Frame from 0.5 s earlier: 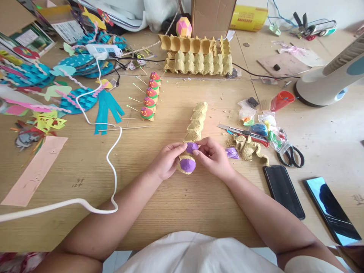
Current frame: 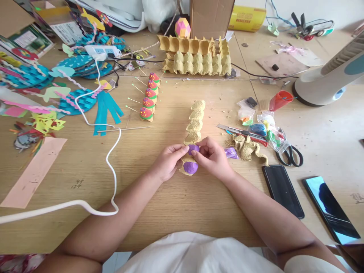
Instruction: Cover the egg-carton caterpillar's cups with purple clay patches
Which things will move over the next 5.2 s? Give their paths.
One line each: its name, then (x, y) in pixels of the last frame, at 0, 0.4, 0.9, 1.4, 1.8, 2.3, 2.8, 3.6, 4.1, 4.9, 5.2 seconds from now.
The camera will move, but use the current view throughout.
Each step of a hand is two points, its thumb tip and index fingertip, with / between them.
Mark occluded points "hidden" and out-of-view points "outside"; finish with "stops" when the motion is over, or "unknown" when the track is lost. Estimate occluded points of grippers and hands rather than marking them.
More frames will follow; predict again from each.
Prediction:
egg-carton strip with purple patches: (193, 136) (193, 136) (192, 125) (196, 121) (196, 122) (193, 130) (196, 128) (195, 132) stops
right hand: (192, 152)/(198, 149) (193, 149)/(198, 150) (200, 143)/(200, 132) (198, 148)/(202, 135) (201, 145)/(202, 135) (201, 143)/(201, 132) (202, 144)/(202, 135) (203, 142)/(202, 137) (201, 144)/(200, 138) (199, 145)/(199, 137) (199, 145)/(200, 134)

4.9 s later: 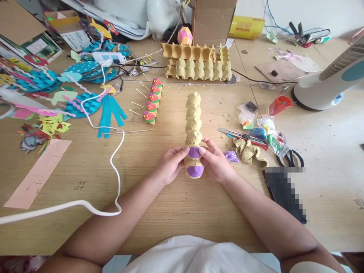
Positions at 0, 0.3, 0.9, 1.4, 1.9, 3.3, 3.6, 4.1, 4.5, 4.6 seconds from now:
small plastic bag of purple clay: (231, 156) (231, 156) (231, 156) (231, 156) (231, 156) (228, 157) (225, 154) (206, 167) (208, 171) (207, 172)
left hand: (190, 147)/(193, 151) (188, 144)/(193, 149) (192, 152)/(190, 156) (192, 149)/(194, 156) (192, 149)/(193, 155) (182, 145)/(183, 145) (182, 146)/(185, 146) (194, 161)/(196, 160) (198, 166)/(197, 166) (198, 166)/(197, 167)
right hand: (200, 148)/(200, 140) (200, 148)/(201, 138) (200, 150)/(201, 138) (200, 149)/(202, 142) (197, 151)/(200, 142) (229, 160)/(228, 155) (220, 159)/(222, 150) (198, 181)/(200, 156) (202, 181)/(197, 158) (204, 181)/(196, 159)

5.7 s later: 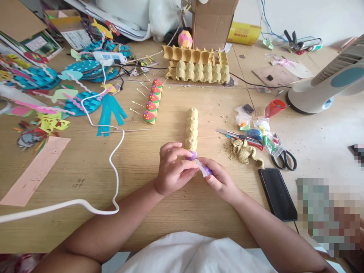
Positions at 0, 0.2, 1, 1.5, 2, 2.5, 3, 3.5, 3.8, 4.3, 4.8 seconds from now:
small plastic bag of purple clay: (205, 170) (205, 170) (205, 170) (207, 167) (206, 163) (203, 164) (204, 160) (203, 157) (198, 149) (193, 151) (194, 150)
left hand: (197, 164)/(196, 167) (198, 164)/(197, 167) (197, 165)/(197, 167) (198, 166)/(198, 167) (196, 165)/(196, 169) (205, 176)/(203, 178) (202, 170)/(202, 174) (199, 166)/(199, 167) (192, 160)/(195, 161) (184, 155)/(184, 157) (180, 150)/(178, 151)
right hand: (206, 178)/(195, 161) (205, 178)/(195, 161) (206, 177)/(195, 163) (201, 182)/(201, 152) (199, 175)/(209, 150) (205, 174)/(211, 186) (208, 174)/(203, 177) (203, 169)/(206, 178) (195, 161)/(197, 168) (196, 160)/(201, 167) (191, 159)/(194, 140)

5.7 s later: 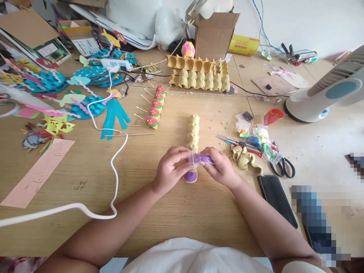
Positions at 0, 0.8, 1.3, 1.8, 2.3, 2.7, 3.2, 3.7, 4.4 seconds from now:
small plastic bag of purple clay: (201, 159) (203, 159) (201, 162) (202, 164) (201, 164) (217, 144) (202, 154) (199, 159) (200, 166)
small piece of purple clay: hidden hidden hidden hidden hidden (163, 143) (180, 146) (180, 148) (182, 156)
left hand: (194, 163)/(195, 155) (196, 164)/(200, 157) (195, 164)/(196, 162) (198, 169)/(197, 164) (194, 164)/(194, 162) (168, 149)/(167, 146) (193, 161)/(181, 144) (191, 157)/(182, 147) (194, 161)/(184, 153)
right hand: (199, 163)/(200, 160) (198, 162)/(202, 158) (197, 162)/(201, 161) (197, 164)/(203, 164) (196, 163)/(201, 162) (217, 143)/(220, 142) (199, 156)/(199, 152) (199, 158)/(196, 154) (197, 159)/(198, 161)

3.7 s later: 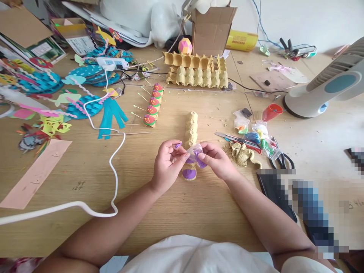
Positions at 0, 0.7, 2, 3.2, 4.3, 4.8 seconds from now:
small plastic bag of purple clay: (198, 155) (199, 163) (192, 158) (193, 158) (215, 153) (215, 153)
small piece of purple clay: (178, 146) (181, 153) hidden (188, 154) (189, 157) (190, 158)
left hand: (190, 154)/(180, 144) (193, 158)/(183, 150) (169, 147)/(195, 154) (189, 158)/(192, 147) (189, 161)/(191, 159) (191, 164)/(193, 158)
right hand: (197, 155)/(195, 151) (195, 156)/(197, 158) (193, 156)/(190, 153) (193, 154)/(197, 157) (193, 157)/(201, 170) (196, 153)/(203, 172)

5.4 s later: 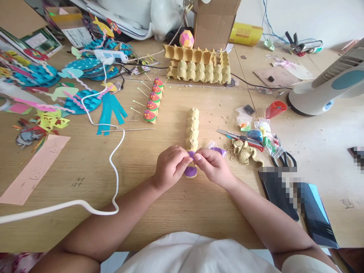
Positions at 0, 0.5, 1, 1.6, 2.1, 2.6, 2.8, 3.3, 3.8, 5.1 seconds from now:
small piece of purple clay: (191, 154) (192, 154) (193, 149) (191, 143) stops
left hand: (190, 158)/(190, 163) (189, 155)/(190, 159) (187, 151)/(189, 141) (187, 145)/(187, 143) (187, 143)/(188, 144) (187, 144)/(188, 144) (187, 144)/(187, 143) (188, 145)/(188, 142) (186, 142)/(187, 144) (190, 143)/(191, 142)
right hand: (193, 154)/(197, 166) (194, 153)/(198, 161) (200, 146)/(202, 159) (195, 145)/(196, 149) (194, 143)/(198, 148) (202, 140)/(201, 140) (199, 142)/(199, 142) (197, 142)/(196, 143) (198, 142)/(197, 143) (199, 145)/(199, 140)

